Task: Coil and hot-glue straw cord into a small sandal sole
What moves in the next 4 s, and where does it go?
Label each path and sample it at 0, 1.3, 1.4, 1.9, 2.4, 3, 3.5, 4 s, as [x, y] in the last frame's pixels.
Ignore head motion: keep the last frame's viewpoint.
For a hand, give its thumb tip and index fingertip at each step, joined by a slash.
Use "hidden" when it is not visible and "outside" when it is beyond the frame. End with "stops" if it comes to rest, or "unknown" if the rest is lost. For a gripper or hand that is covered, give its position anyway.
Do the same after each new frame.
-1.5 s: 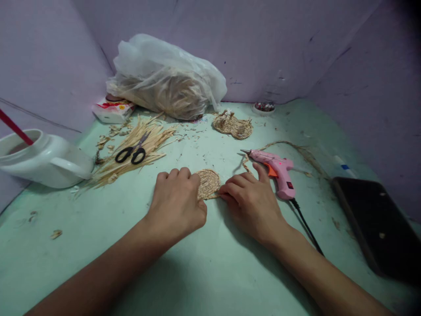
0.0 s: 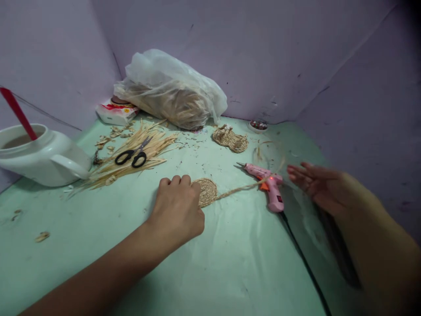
twisted straw cord: [257, 184] [270, 182] [272, 183] [266, 181] [267, 182] [268, 181] [268, 177] [249, 259]
left hand: [195, 205]/[195, 200] [197, 206]/[196, 199] [197, 206]/[196, 199] [197, 206]/[195, 200] [201, 205]/[195, 204] [196, 206]/[196, 206] [197, 204]/[197, 211] [195, 204]/[194, 211]
right hand: [302, 171]/[308, 170] [215, 206]/[217, 209] [214, 207]/[218, 209] [217, 204]/[219, 207] [217, 204]/[219, 207] [218, 204]/[223, 206] [215, 205]/[221, 204] [280, 186]/[285, 185]

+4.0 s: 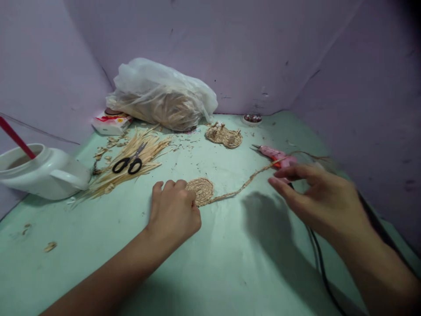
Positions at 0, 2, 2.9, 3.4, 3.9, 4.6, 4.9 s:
pink hot glue gun: [280, 159] [287, 157] [248, 206] [247, 205] [248, 206] [250, 206] [253, 205]
right hand: [271, 177]/[277, 176] [280, 176]/[277, 175] [249, 225]/[240, 217] [248, 224]/[245, 225] [248, 225]/[245, 226] [250, 225]/[249, 229] [253, 224]/[252, 229]

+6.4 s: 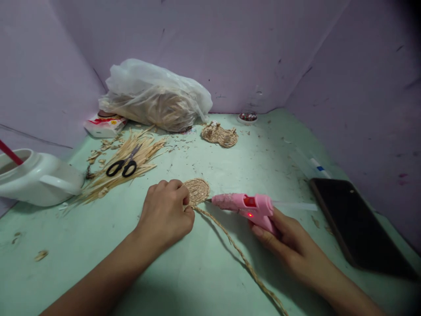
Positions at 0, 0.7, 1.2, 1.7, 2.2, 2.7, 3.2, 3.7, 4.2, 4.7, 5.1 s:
twisted straw cord: [242, 257] [242, 257] [242, 257] [242, 257] [242, 257] [242, 257] [242, 257] [204, 209] [208, 203] [211, 198] [267, 236]
pink hot glue gun: [249, 206] [252, 201] [252, 196] [251, 191] [250, 189] [263, 152] [264, 157] stops
right hand: [251, 224]/[255, 232] [254, 222]/[258, 228] [252, 215]/[257, 222] [251, 210]/[256, 215] [248, 208]/[255, 213] [260, 164]/[265, 169] [233, 187]/[238, 196] [205, 207]/[210, 221] [207, 200]/[211, 202] [212, 197]/[213, 197] [219, 194]/[215, 194]

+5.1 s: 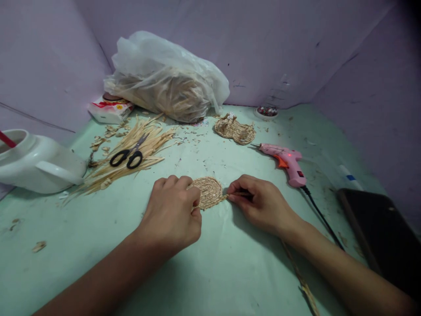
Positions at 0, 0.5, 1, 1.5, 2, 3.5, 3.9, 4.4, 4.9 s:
coiled straw sandal sole: [206, 192] [206, 191] [205, 192] [203, 194] [202, 195] [196, 199] [195, 200] [188, 205] [184, 206]
twisted straw cord: [287, 250] [284, 244] [280, 241] [283, 243] [277, 242] [279, 251] [280, 254] [284, 262] [283, 264]
left hand: [193, 207]/[195, 211] [192, 207]/[194, 213] [201, 206]/[196, 208] [202, 205]/[199, 191] [200, 206]/[198, 193] [195, 216]/[191, 193] [188, 213]/[192, 194] [179, 203]/[183, 173] [131, 139]/[134, 147]
right hand: [232, 197]/[228, 196] [226, 191]/[224, 182] [224, 190]/[223, 177] [224, 196]/[222, 181] [225, 187]/[224, 188] [222, 203]/[216, 190] [220, 207]/[212, 190] [223, 209]/[216, 188] [200, 211]/[194, 171]

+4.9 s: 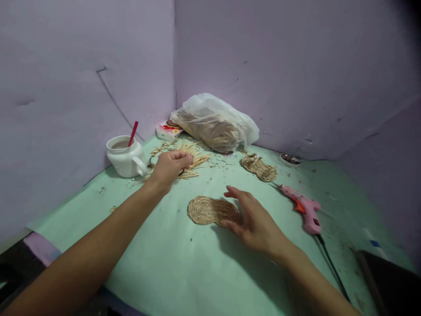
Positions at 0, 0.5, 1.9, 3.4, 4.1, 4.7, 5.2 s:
coiled straw sandal sole: [214, 212] [214, 212] [225, 207] [245, 218] stops
twisted straw cord: [289, 279] [288, 278] [274, 218] [306, 234] [301, 227] [305, 232] [307, 233]
black-handled scissors: [175, 163] [175, 163] [175, 163] [179, 164] [178, 164] [176, 163] [172, 152]
left hand: [196, 157]/[193, 162] [204, 171]/[201, 174] [220, 215]/[218, 189] [179, 157]/[173, 164] [179, 158]/[172, 163] [179, 167]/[174, 167] [177, 157]/[172, 155]
right hand: [225, 219]/[226, 189] [234, 203]/[232, 185] [242, 236]/[235, 225] [256, 211]/[248, 205] stops

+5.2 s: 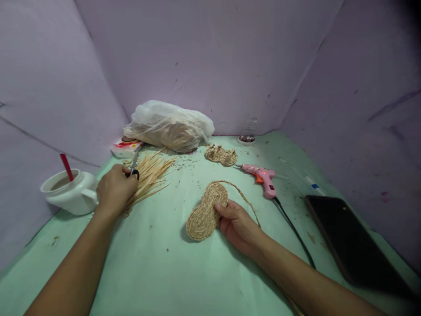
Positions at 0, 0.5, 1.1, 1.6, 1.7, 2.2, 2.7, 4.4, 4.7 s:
coiled straw sandal sole: [207, 212] [222, 218] [223, 217] [220, 219] [220, 220] [210, 213] [200, 210] [202, 227] [201, 227]
twisted straw cord: [251, 205] [232, 192] [233, 191] [233, 193] [233, 193] [240, 197] [245, 201] [282, 259] [282, 259]
black-handled scissors: [134, 170] [149, 174] [199, 206] [198, 207] [198, 208] [162, 179] [145, 178] [149, 182] [149, 182]
left hand: [136, 174]/[131, 174] [157, 175]/[157, 169] [189, 218]/[201, 199] [185, 218]/[201, 200] [183, 219]/[200, 201] [157, 189]/[161, 182] [139, 183]/[141, 185] [196, 241]/[210, 215] [194, 238]/[207, 214]
right hand: [213, 203]/[210, 199] [221, 201]/[217, 199] [223, 201]/[220, 197] [219, 203]/[215, 197] [219, 204]/[215, 197] [216, 202]/[214, 197] [207, 211]/[205, 201] [261, 187]/[274, 194] [260, 191]/[269, 189]

